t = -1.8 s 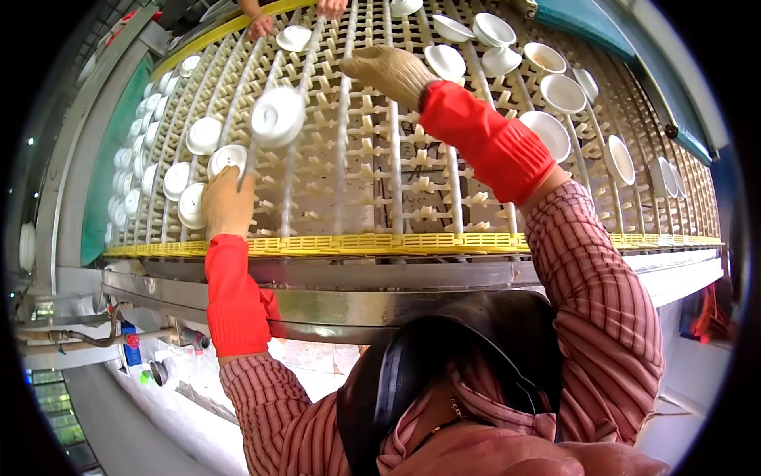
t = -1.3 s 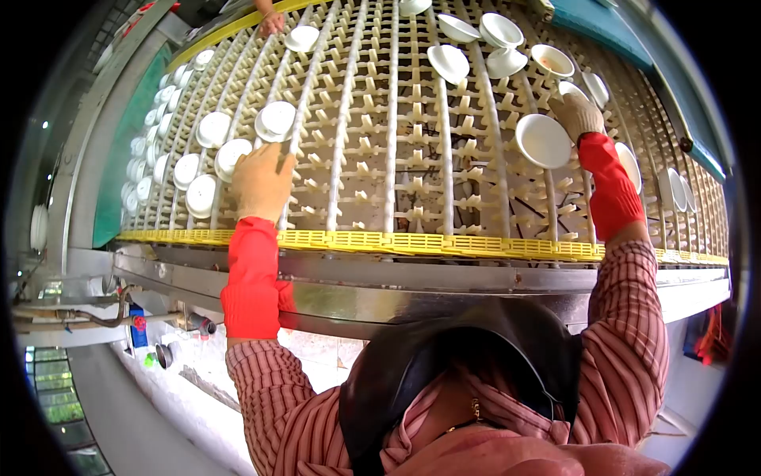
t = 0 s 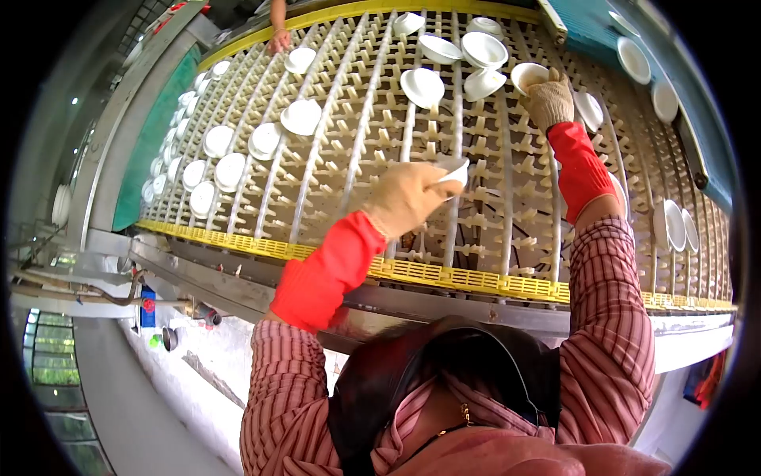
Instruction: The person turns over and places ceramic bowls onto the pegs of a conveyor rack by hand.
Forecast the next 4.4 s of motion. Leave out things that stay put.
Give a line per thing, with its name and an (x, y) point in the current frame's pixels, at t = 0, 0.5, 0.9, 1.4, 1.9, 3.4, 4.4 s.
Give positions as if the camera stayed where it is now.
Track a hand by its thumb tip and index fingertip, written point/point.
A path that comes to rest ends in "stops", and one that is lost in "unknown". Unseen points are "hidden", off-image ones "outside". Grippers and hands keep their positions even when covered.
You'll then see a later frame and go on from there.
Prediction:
white ceramic bowl: (452, 174) (280, 191) (284, 187) (276, 192) stops
white ceramic bowl: (530, 79) (398, 108) (325, 155) stops
white ceramic bowl: (616, 196) (616, 196) (616, 196) (616, 196) (586, 196) (353, 190) (353, 190)
white ceramic bowl: (668, 225) (668, 225) (668, 225) (672, 217) (640, 232) (383, 139) (383, 139)
white ceramic bowl: hidden (662, 161) (662, 161) (662, 161) (662, 161) (573, 217) (420, 170)
white ceramic bowl: hidden hidden hidden hidden (652, 146) (659, 157) (505, 146)
left hand: (449, 182)/(442, 184) (280, 188)/(258, 180) (291, 182)/(268, 166) (563, 234)/(563, 198) (575, 211)/(573, 206) (588, 244)/(577, 232) (469, 165)/(442, 138)
right hand: (520, 96)/(530, 87) (401, 88)/(396, 89) (504, 119)/(513, 106) (651, 212)/(661, 213) (646, 205)/(644, 213) (639, 153)/(647, 153) (618, 128)/(621, 123)

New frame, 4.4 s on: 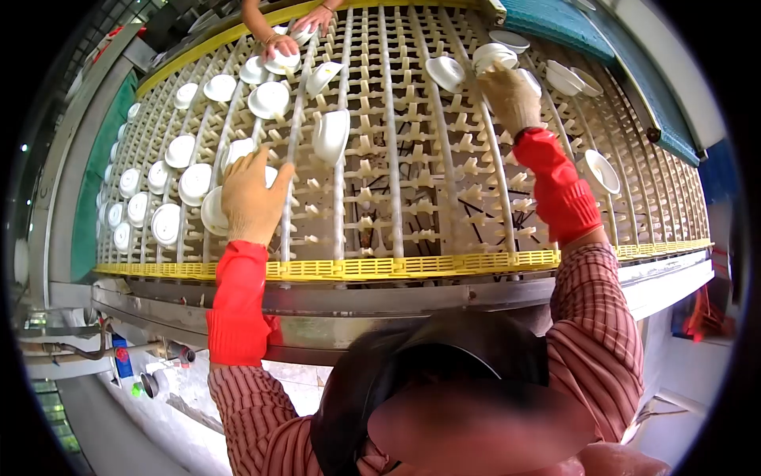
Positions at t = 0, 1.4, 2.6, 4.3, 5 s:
white ceramic bowl: (268, 178) (255, 189) stops
white ceramic bowl: (332, 134) (305, 128) (309, 147) stops
white ceramic bowl: (526, 83) (429, 156) (378, 215) (357, 206) (357, 206)
white ceramic bowl: (493, 58) (376, 81) (372, 107) stops
white bowl with orange residue: hidden (587, 81) (576, 88) (542, 220) (509, 233)
white ceramic bowl: (601, 171) (601, 171) (601, 171) (538, 118) (474, 105)
left hand: (287, 165)/(263, 148) (309, 133)/(305, 102) (407, 163)/(391, 147) (517, 186)/(523, 167) (533, 177)/(512, 151)
right hand: (474, 76)/(485, 72) (405, 59)/(397, 64) (575, 78)/(582, 72) (565, 116)/(556, 113) (520, 238)/(509, 217)

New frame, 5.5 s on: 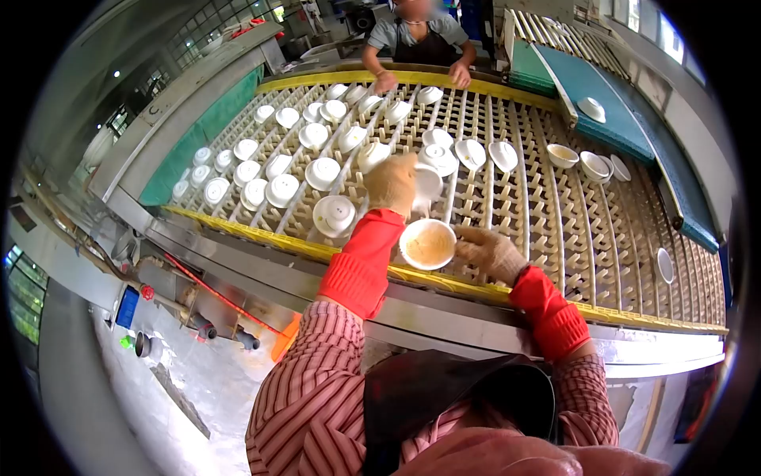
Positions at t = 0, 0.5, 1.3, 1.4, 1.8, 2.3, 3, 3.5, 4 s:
white bowl with orange residue: (427, 244) (432, 245) (431, 251) (436, 253) (449, 260) (499, 256) (498, 245) (496, 237) (503, 240)
white ceramic bowl: (422, 187) (384, 173) stops
left hand: (415, 172)/(414, 167) (448, 173)/(435, 158) (464, 179)/(457, 164) (462, 194)/(457, 187) (443, 250)/(457, 239) (490, 258)/(491, 252) (491, 258)/(495, 244) (492, 245)/(493, 230) (496, 253)/(501, 238)
right hand: (459, 248)/(455, 238) (470, 247)/(475, 232) (444, 243)/(444, 236) (447, 243)/(446, 234) (460, 235)/(456, 219) (647, 403)/(656, 394) (476, 379)/(471, 390) (465, 372)/(466, 372) (462, 373)/(462, 374)

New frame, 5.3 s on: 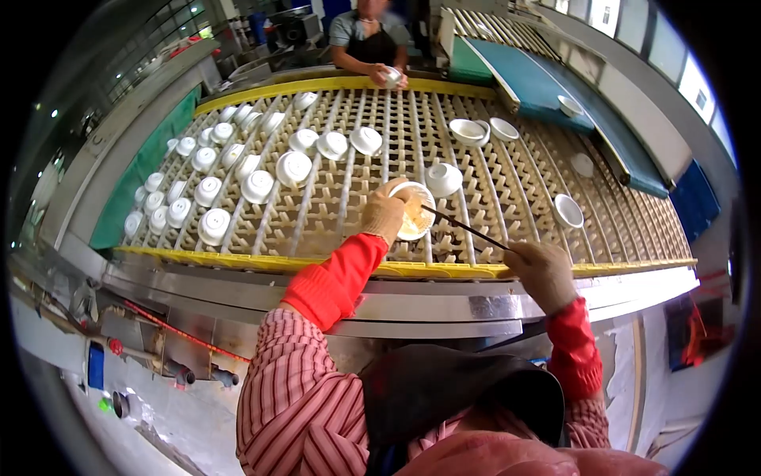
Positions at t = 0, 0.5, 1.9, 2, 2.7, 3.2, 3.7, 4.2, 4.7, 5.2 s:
white bowl with orange residue: (410, 211) (393, 181) (410, 178) (406, 177) (466, 178) (445, 218) (487, 191) (497, 189) (470, 195) (379, 176)
thin dark stick tool: (466, 227) (407, 189) (474, 176) (479, 175) hidden hidden hidden hidden hidden hidden
clear plastic bowl liner: hidden hidden hidden hidden hidden (444, 226) (500, 207) (538, 194) (567, 184) hidden
left hand: (403, 193)/(406, 182) (391, 173)/(388, 166) (400, 165)/(403, 152) (393, 161)/(394, 147) (473, 189)/(485, 170) (459, 200)/(471, 194) (503, 194)/(493, 179) (490, 202)/(485, 193) (462, 205)/(462, 168) (400, 178)/(379, 171)
right hand: (512, 254)/(515, 257) (413, 205)/(418, 211) (445, 185)/(444, 194) (464, 174)/(461, 172) (452, 219)/(459, 207) (462, 228)/(458, 239) (477, 217)/(475, 209) (499, 208)/(494, 199) (580, 190)/(567, 190) (648, 255)/(648, 237)

